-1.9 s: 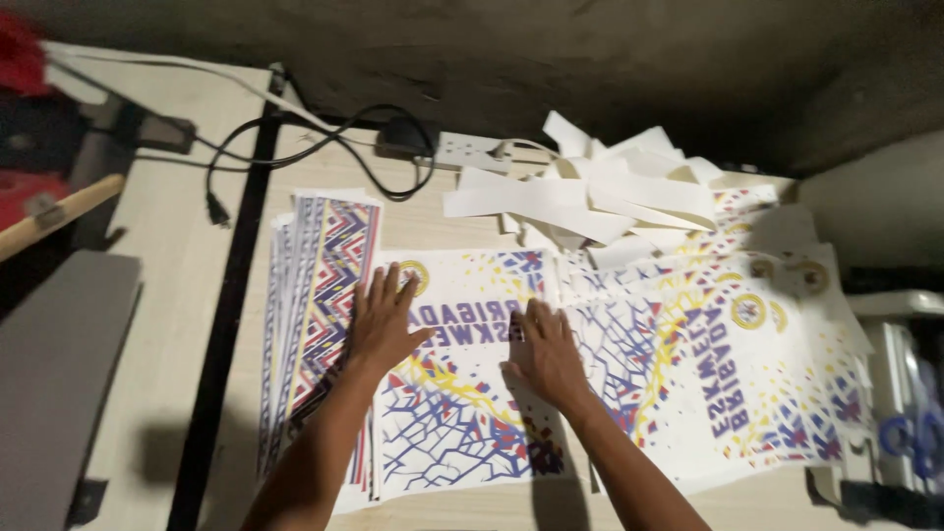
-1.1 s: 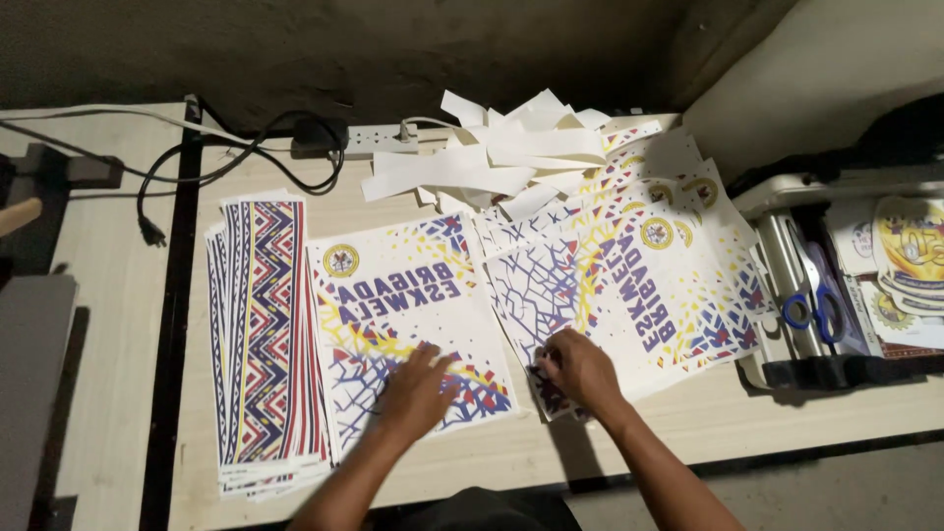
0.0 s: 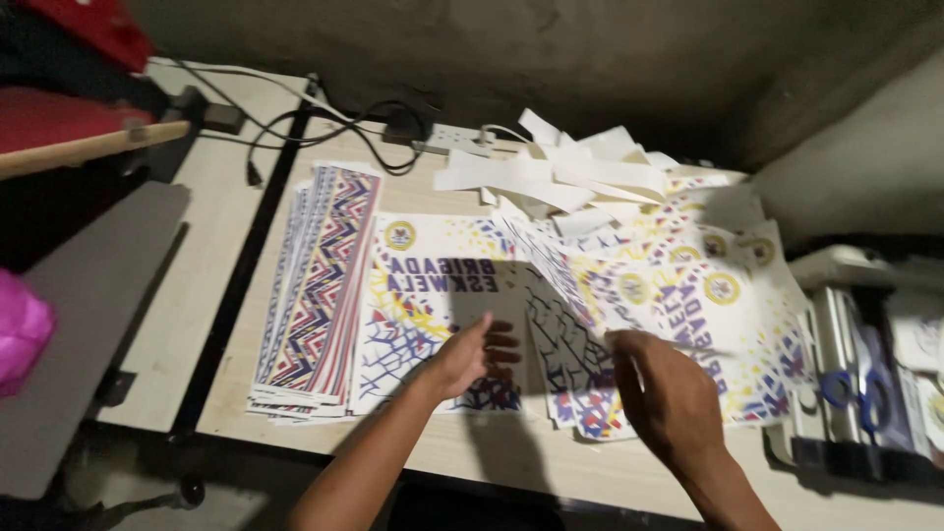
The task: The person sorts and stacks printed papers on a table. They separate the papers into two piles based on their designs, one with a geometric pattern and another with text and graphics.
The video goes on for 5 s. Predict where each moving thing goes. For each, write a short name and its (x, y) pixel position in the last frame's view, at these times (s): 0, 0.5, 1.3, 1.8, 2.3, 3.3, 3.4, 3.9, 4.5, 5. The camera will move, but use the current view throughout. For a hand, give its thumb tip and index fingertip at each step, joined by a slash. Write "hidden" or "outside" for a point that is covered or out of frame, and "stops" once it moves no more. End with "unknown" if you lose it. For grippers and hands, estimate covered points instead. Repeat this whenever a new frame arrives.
Brigada Eskwela printed sheet: (605, 302) (468, 270) (451, 307) (425, 298) (429, 301) (429, 301) (429, 301) (429, 301) hidden hidden
Brigada Eskwela printed sheet: (681, 327) (681, 327) (681, 327) (681, 327) (681, 327) (582, 314) (564, 325) (545, 309) (433, 292) (434, 298)
left hand: (492, 319)/(510, 332) (324, 258)/(390, 267) (393, 305)/(394, 303) (369, 306)/(356, 275) (412, 372)/(411, 307) (483, 302)/(490, 310) (502, 289)/(512, 319) (496, 302)/(502, 296) (376, 289)/(378, 290) (399, 320)/(397, 301)
right hand: (618, 357)/(621, 342) (473, 414)/(464, 405) (514, 400)/(506, 397) (494, 374)/(495, 353) (518, 312)/(521, 297) (503, 375)/(495, 357) (474, 403)/(471, 384) (506, 373)/(496, 350) (511, 292)/(513, 295) (508, 293)/(511, 295)

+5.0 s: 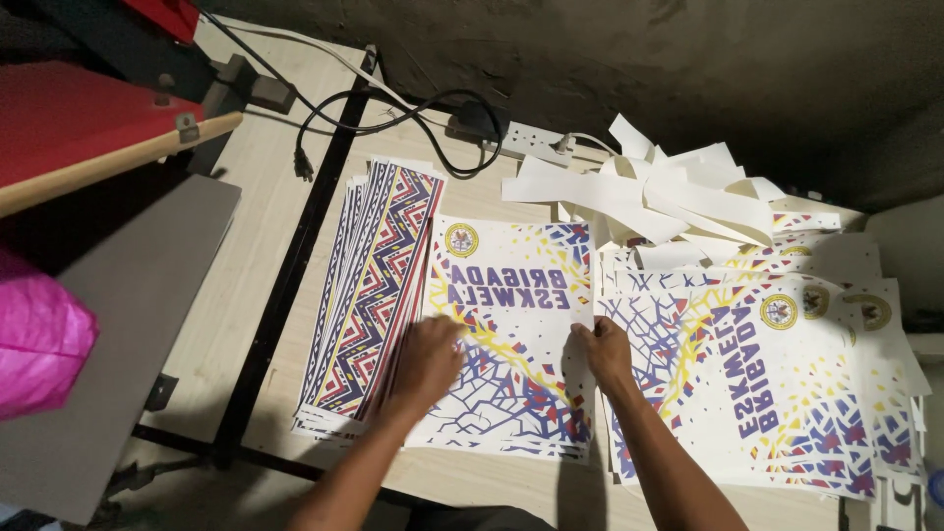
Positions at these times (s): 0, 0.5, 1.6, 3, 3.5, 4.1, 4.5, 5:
Brigada Eskwela printed sheet: (723, 383) (723, 383) (761, 389) (601, 384) (496, 350) (499, 330) (500, 338) (500, 338)
left hand: (460, 348)/(459, 326) (484, 394)/(483, 335) (581, 426)/(578, 402) (531, 400)/(548, 375) (412, 409)/(419, 403) (483, 412)/(488, 378) (479, 414)/(481, 378) (482, 421)/(481, 380)
right hand: (578, 327)/(579, 327) (618, 363)/(624, 359) (669, 473)/(671, 465) (670, 433)/(649, 426) (578, 376)/(569, 367) (580, 346)/(595, 335) (665, 414)/(669, 405) (650, 457)/(650, 439)

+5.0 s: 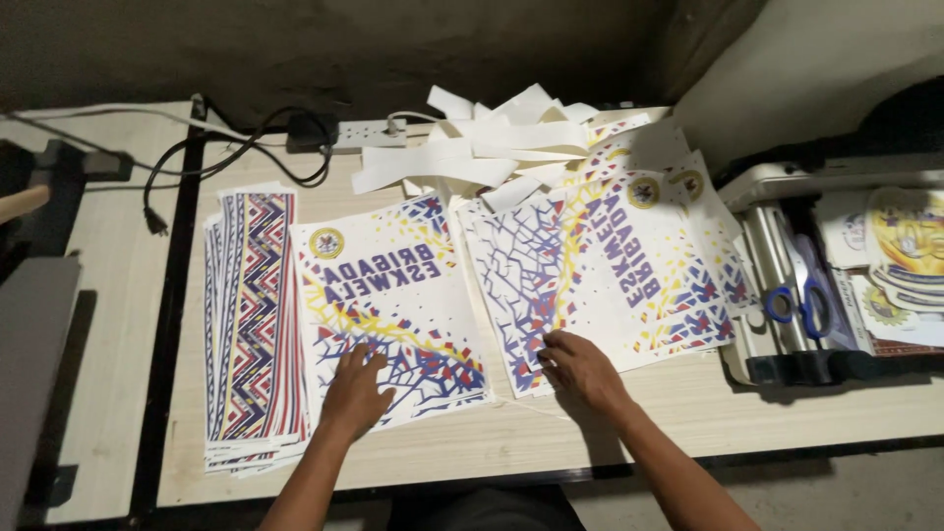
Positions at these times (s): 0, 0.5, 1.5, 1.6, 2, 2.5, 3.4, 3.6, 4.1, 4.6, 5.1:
Brigada Eskwela printed sheet: (587, 283) (608, 275) (570, 315) (561, 323) (454, 319) (397, 316) stops
left hand: (394, 393)/(384, 357) (493, 323)/(490, 317) (495, 333)/(495, 312) (478, 340)/(475, 318) (373, 401)/(370, 376) (325, 342)/(315, 328) (302, 228)/(306, 224) (306, 228)/(310, 230) (316, 237)/(323, 241) (302, 238)/(311, 235) (316, 230)/(313, 231)
right hand: (547, 367)/(542, 352) (608, 364)/(606, 353) (629, 352)/(626, 356) (622, 350)/(619, 348) (527, 318)/(524, 306) (457, 300)/(454, 291) (462, 300)/(461, 302) stops

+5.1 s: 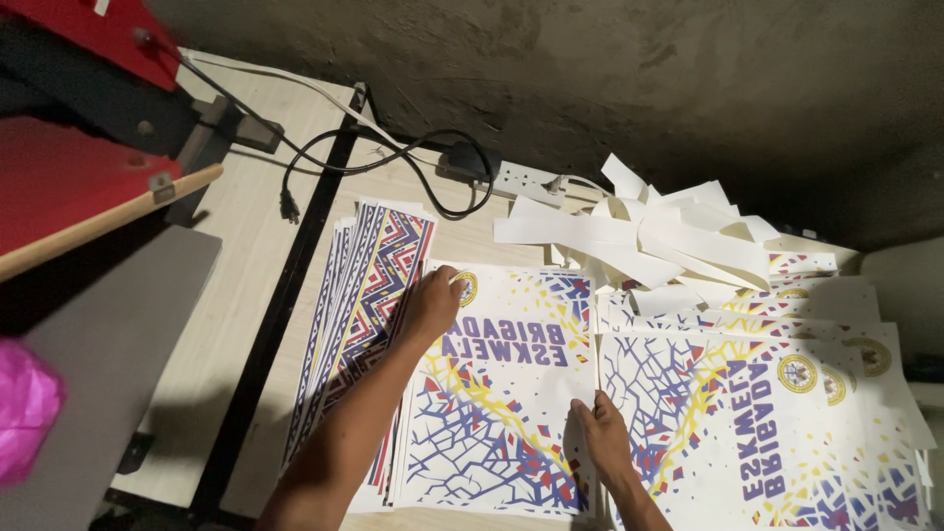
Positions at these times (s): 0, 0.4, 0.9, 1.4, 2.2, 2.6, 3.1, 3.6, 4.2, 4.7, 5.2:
Brigada Eskwela printed sheet: (723, 423) (723, 423) (723, 423) (723, 423) (723, 423) (700, 413) (699, 413) (662, 444) (593, 416) (512, 375) (503, 382)
left hand: (461, 280)/(453, 276) (447, 272)/(438, 261) (455, 302)/(447, 274) (459, 338)/(454, 291) outside/(605, 512) (608, 481)/(606, 475) (676, 449)/(675, 442) outside/(673, 515) (472, 473)/(484, 448) (421, 425)/(406, 389) (472, 434)/(468, 382)
right hand: (577, 403)/(573, 401) (577, 404)/(572, 406) (579, 400)/(575, 399) (592, 412)/(592, 406) outside/(630, 527) outside outside outside/(741, 523) (719, 474)/(705, 451) (594, 357)/(587, 357) (574, 348)/(568, 353)

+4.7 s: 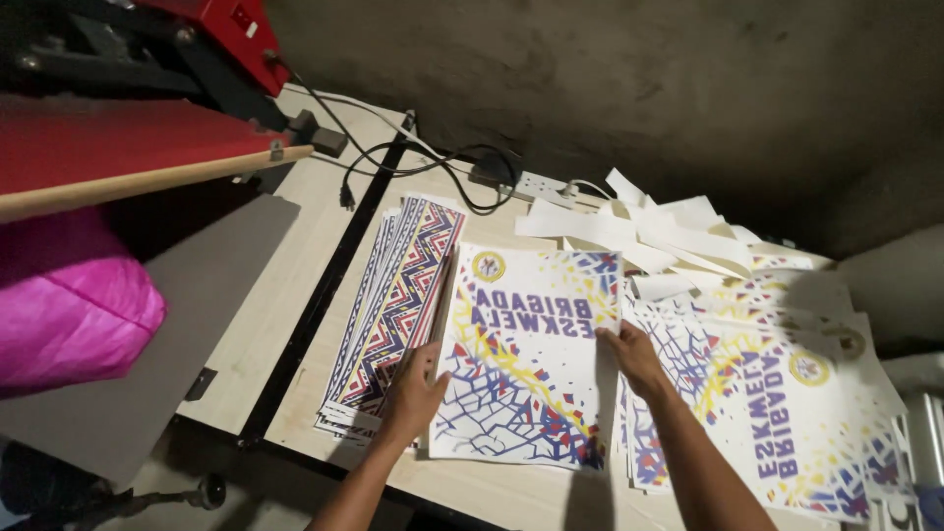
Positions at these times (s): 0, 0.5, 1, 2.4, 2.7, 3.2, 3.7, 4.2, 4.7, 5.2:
Brigada Eskwela printed sheet: (528, 354) (519, 360) (511, 364) (511, 364) (511, 364) (511, 364) (511, 364) hidden hidden hidden
Brigada Eskwela printed sheet: (735, 410) (735, 410) (735, 410) (725, 418) (715, 412) (708, 418) (650, 405) (536, 359) (519, 351) (518, 369)
left hand: (451, 375)/(438, 346) (494, 391)/(491, 346) (481, 396)/(485, 347) (608, 430)/(601, 417) (666, 407)/(659, 418) (675, 439)/(676, 450) (580, 438)/(578, 430) (456, 420)/(452, 405) (489, 428)/(494, 384) (489, 438)/(503, 394)
right hand: (601, 330)/(595, 333) (583, 328)/(578, 334) (596, 387)/(601, 367) (680, 485)/(690, 477) (711, 520)/(719, 513) outside/(758, 530) (728, 464)/(722, 447) (621, 359)/(611, 355) (585, 341)/(587, 335) (662, 436)/(666, 429)

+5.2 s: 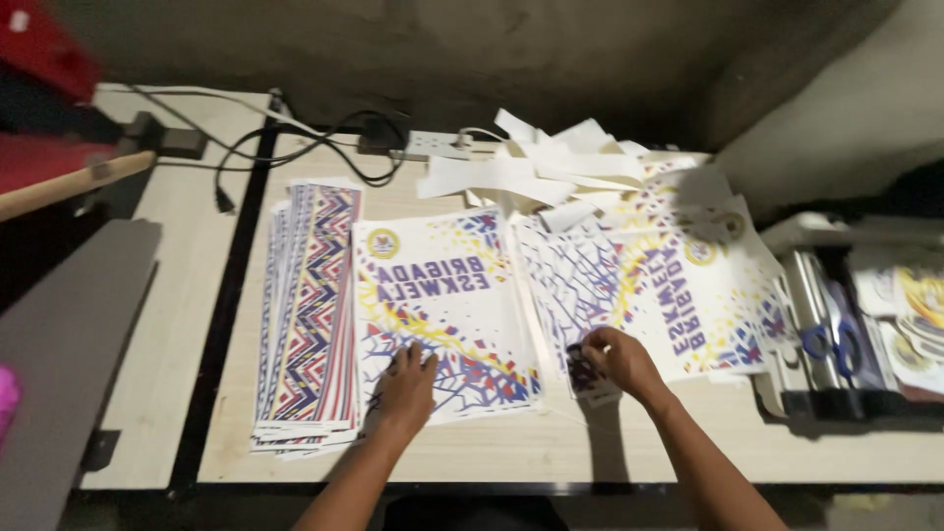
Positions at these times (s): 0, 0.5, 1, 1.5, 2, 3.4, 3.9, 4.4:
Brigada Eskwela printed sheet: (649, 302) (649, 302) (650, 315) (649, 320) (620, 351) (424, 314) (440, 324) (440, 324)
left hand: (430, 401)/(434, 355) (419, 405)/(426, 357) (476, 378)/(463, 348) (607, 341)/(612, 341) (594, 394)/(588, 380) (426, 397)/(425, 358) (430, 406)/(430, 368) (450, 386)/(438, 364)
right hand: (586, 350)/(589, 342) (580, 410)/(578, 385) (609, 396)/(615, 384) (675, 431)/(674, 423) (678, 392)/(665, 380) (504, 318)/(514, 299) (582, 378)/(585, 359) (582, 388)/(582, 383)

